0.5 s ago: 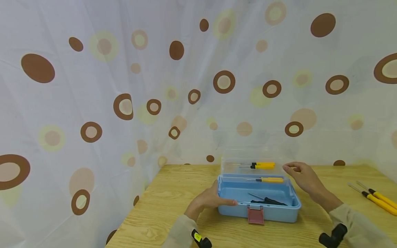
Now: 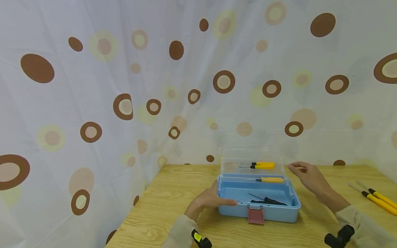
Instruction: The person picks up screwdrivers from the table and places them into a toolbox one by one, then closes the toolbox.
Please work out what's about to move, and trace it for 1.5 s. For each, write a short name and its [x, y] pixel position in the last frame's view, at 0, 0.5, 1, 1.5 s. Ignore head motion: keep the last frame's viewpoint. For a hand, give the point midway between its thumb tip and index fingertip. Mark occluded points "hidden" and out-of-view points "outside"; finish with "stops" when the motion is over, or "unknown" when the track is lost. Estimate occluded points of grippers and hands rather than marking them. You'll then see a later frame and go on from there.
right hand: [289, 164] [296, 163] [307, 163] [316, 163]

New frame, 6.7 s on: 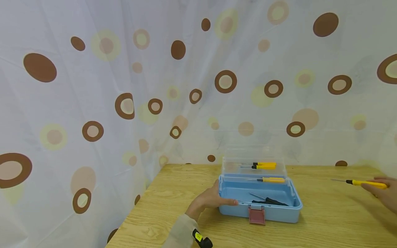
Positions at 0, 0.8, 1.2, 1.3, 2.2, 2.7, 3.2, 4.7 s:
yellow screwdriver with black collar: [362, 183] [342, 176] [327, 175] [323, 174] [295, 172] [283, 170] [274, 172] [265, 169]
right hand: [366, 178] [348, 171] [332, 169] [327, 168] [298, 168] [287, 168] [278, 170] [283, 167]

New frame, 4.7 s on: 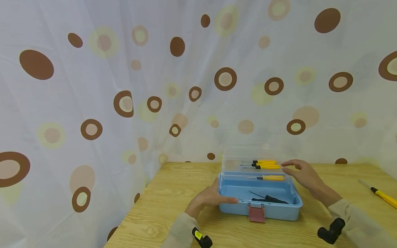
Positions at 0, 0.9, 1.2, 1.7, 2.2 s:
right hand: [283, 165] [300, 163] [305, 163] [312, 163] [320, 162]

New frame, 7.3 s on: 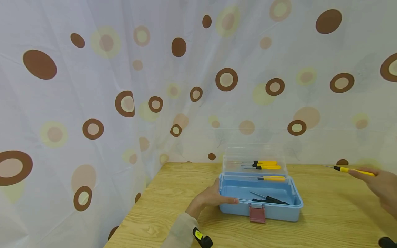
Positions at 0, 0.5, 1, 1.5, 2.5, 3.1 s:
yellow screwdriver with black collar: hidden [331, 168] [310, 168] [292, 171] [271, 170] [263, 170]

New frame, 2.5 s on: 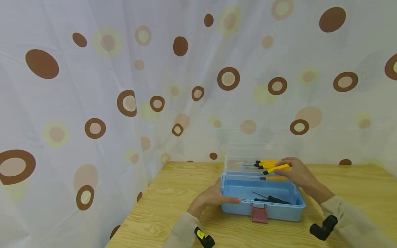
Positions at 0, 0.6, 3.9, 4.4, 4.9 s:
left hand: [237, 183] [236, 183] [228, 156] stops
right hand: [276, 167] [286, 161] unknown

